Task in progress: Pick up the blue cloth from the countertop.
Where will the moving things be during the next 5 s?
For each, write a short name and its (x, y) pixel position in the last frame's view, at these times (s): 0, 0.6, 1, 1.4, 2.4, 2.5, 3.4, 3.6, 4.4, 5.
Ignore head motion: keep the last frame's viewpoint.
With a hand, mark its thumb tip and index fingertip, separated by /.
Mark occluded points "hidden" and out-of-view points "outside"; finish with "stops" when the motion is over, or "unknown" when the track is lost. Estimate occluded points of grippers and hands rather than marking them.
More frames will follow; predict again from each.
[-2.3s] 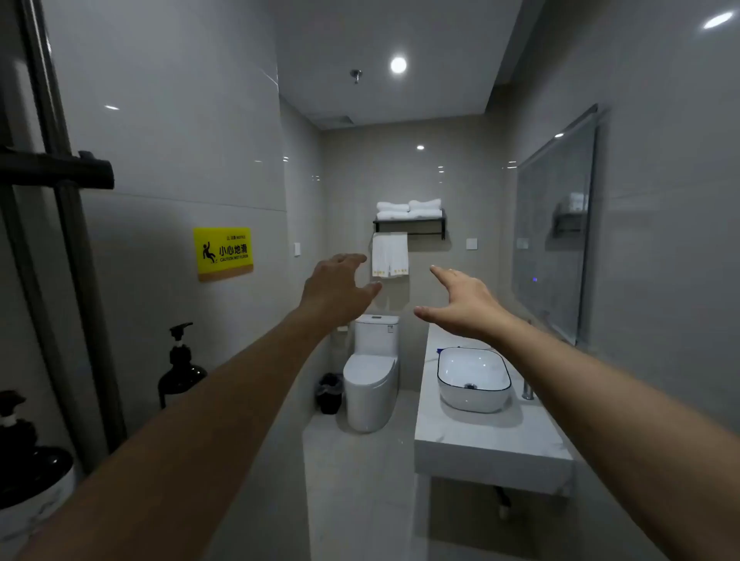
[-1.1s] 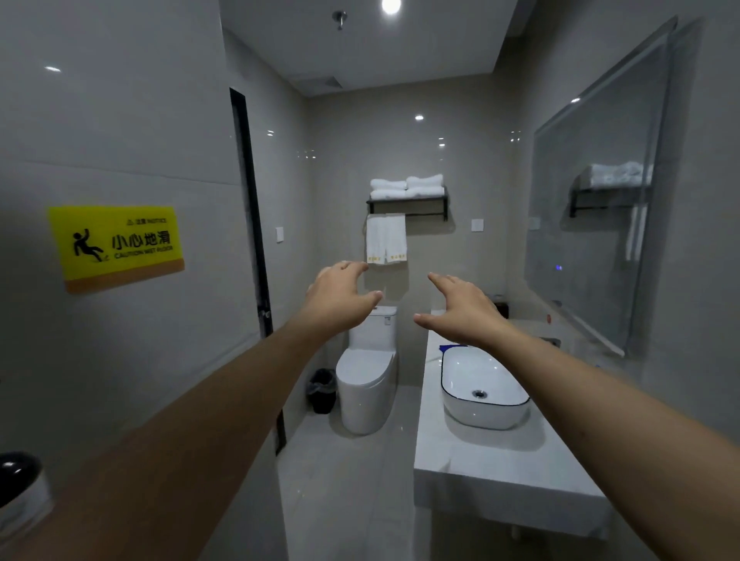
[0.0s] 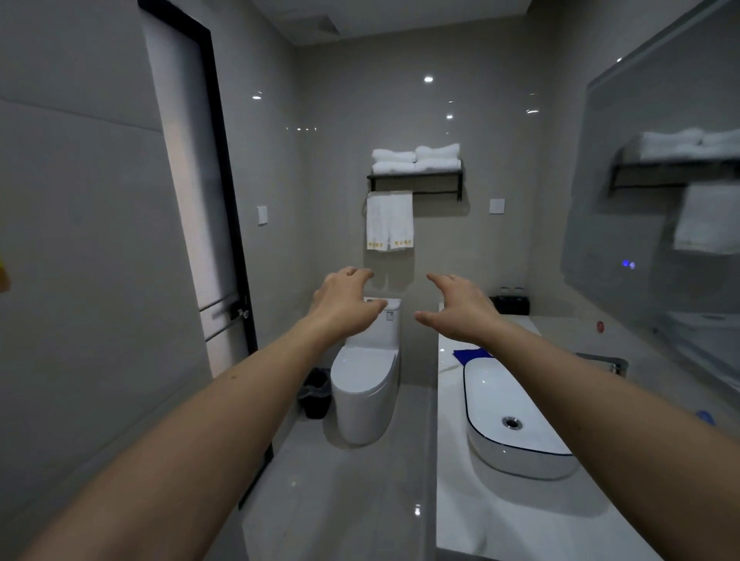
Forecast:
left hand: (383, 297)/(368, 271) (344, 285)/(339, 267) (355, 274)/(351, 259) (370, 251)/(365, 240) (363, 236)/(363, 228) (364, 236)/(364, 228) (415, 229)/(414, 222) (428, 230)/(428, 224) (480, 257)/(487, 254) (493, 301)/(505, 301)
right hand: (415, 311)/(431, 270) (368, 296)/(384, 268) (373, 282)/(385, 259) (382, 262)/(392, 245) (375, 245)/(385, 233) (375, 246)/(384, 235) (423, 234)/(432, 224) (435, 236)/(445, 227) (483, 264)/(499, 259) (487, 308)/(504, 310)

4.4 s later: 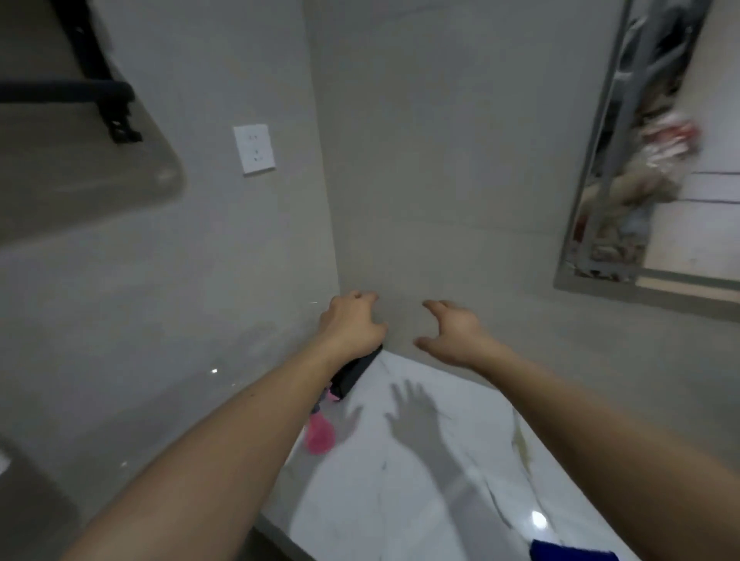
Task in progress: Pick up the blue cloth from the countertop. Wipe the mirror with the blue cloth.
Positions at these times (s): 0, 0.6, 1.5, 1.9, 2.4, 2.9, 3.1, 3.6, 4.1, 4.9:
blue cloth: (572, 553) (572, 553) outside outside (655, 519) (616, 370) (595, 321) (603, 234) (596, 217) (588, 201)
left hand: (385, 324)/(375, 298) (505, 423)/(504, 396) (519, 529)/(513, 503) (532, 534)/(526, 504) (569, 467)/(556, 440) (554, 347)/(549, 323) (546, 313)/(541, 290) (540, 265)/(537, 233) (547, 236)/(540, 198) (553, 233)/(541, 199)
right hand: (413, 339)/(428, 299) (534, 461)/(560, 432) outside outside (618, 515)/(619, 501) (608, 386)/(611, 377) (600, 348)/(603, 338) (600, 280)/(612, 264) (578, 267)/(595, 251) (567, 250)/(603, 230)

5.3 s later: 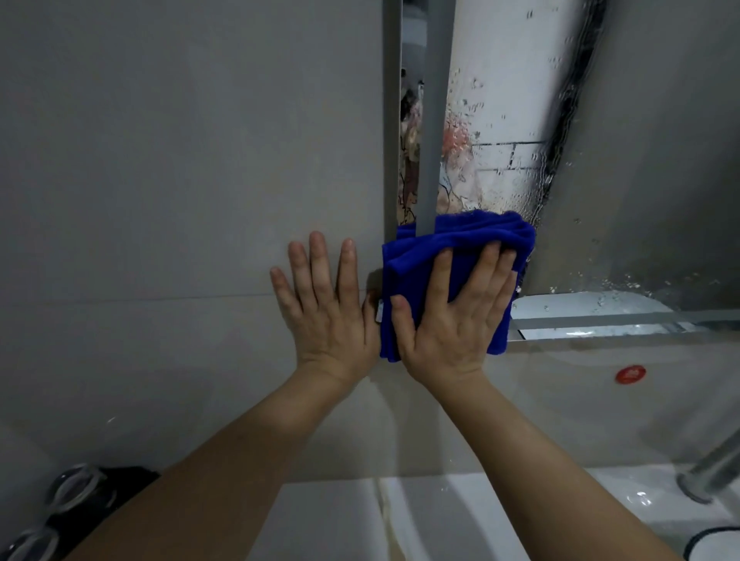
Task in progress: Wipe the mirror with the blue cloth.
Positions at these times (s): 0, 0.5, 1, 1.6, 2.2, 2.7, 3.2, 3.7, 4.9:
blue cloth: (451, 291) (474, 191) outside outside hidden hidden hidden hidden outside
left hand: (368, 285)/(337, 237) (360, 217)/(350, 151) outside outside unknown
right hand: (401, 284)/(451, 240) (413, 182)/(476, 110) outside outside unknown

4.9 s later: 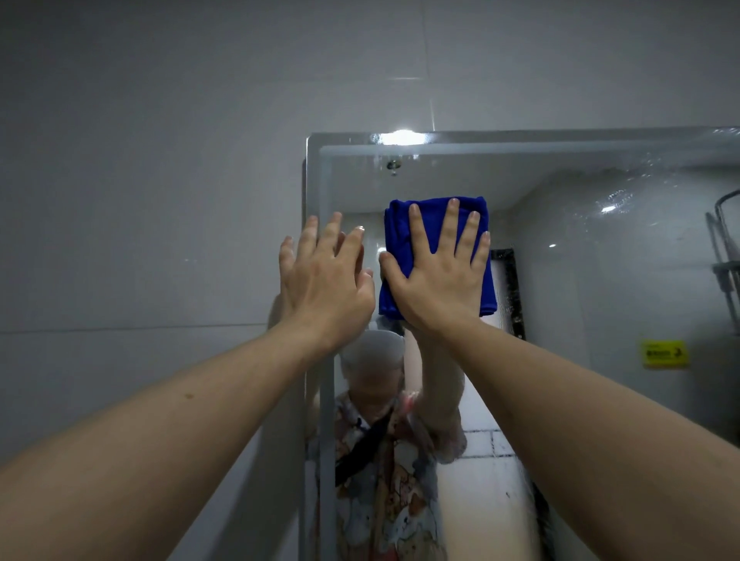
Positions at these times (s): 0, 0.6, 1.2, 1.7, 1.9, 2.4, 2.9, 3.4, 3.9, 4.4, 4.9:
blue cloth: (437, 258) (441, 340) (447, 502) outside outside outside outside outside outside outside outside
left hand: (369, 264)/(356, 218) (371, 323)/(352, 274) (376, 451)/(363, 393) outside/(377, 519) outside/(385, 555) outside outside outside outside outside outside
right hand: (388, 250)/(423, 203) (387, 339)/(422, 285) (385, 513)/(417, 443) outside/(420, 526) outside/(422, 552) outside outside outside outside outside outside

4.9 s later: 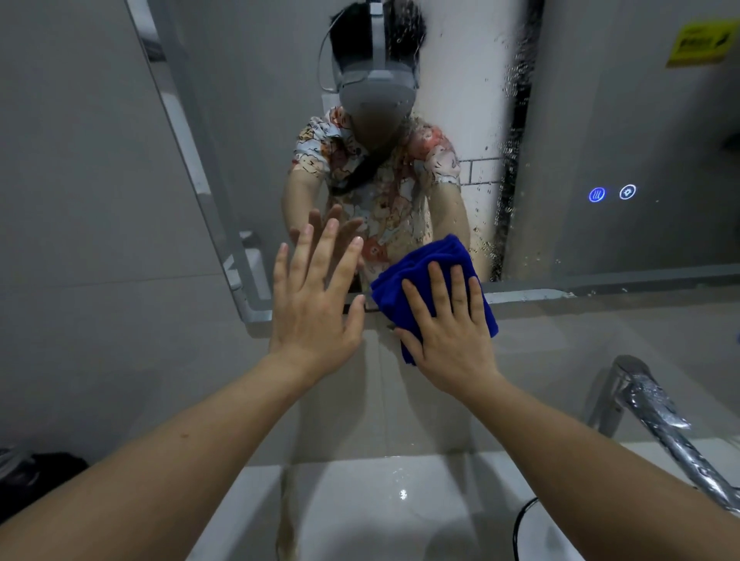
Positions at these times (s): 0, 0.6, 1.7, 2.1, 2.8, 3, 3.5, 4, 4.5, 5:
blue cloth: (435, 298) (439, 244) outside outside outside outside outside outside outside outside
left hand: (359, 294)/(350, 234) (369, 233)/(357, 168) outside outside outside outside outside outside outside outside
right hand: (401, 324)/(413, 274) (389, 267)/(417, 205) outside outside outside outside unknown

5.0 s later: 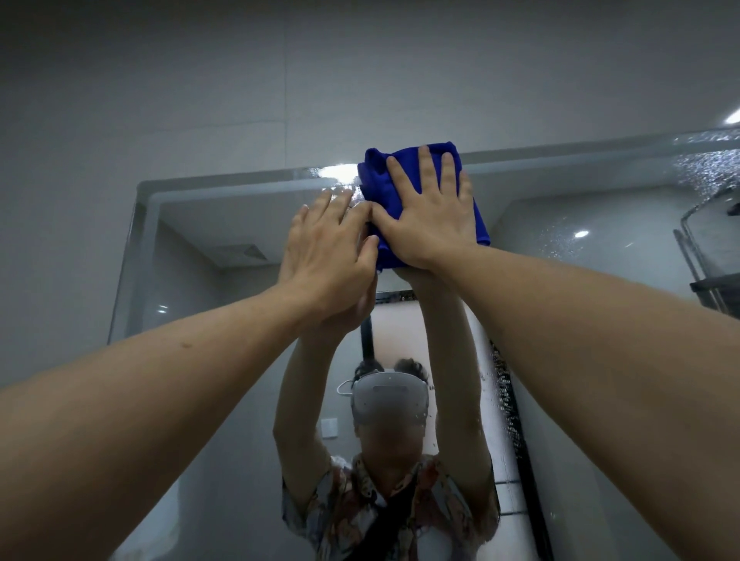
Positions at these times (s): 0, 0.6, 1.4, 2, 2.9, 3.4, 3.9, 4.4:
blue cloth: (422, 206) (452, 246) (468, 334) (481, 427) outside outside outside outside
left hand: (373, 234)/(366, 204) (383, 279)/(369, 238) (385, 347)/(368, 300) (406, 423)/(385, 368) outside outside outside outside
right hand: (373, 201)/(397, 154) (400, 243)/(431, 193) (411, 338)/(449, 278) (419, 438)/(456, 366) outside outside outside outside

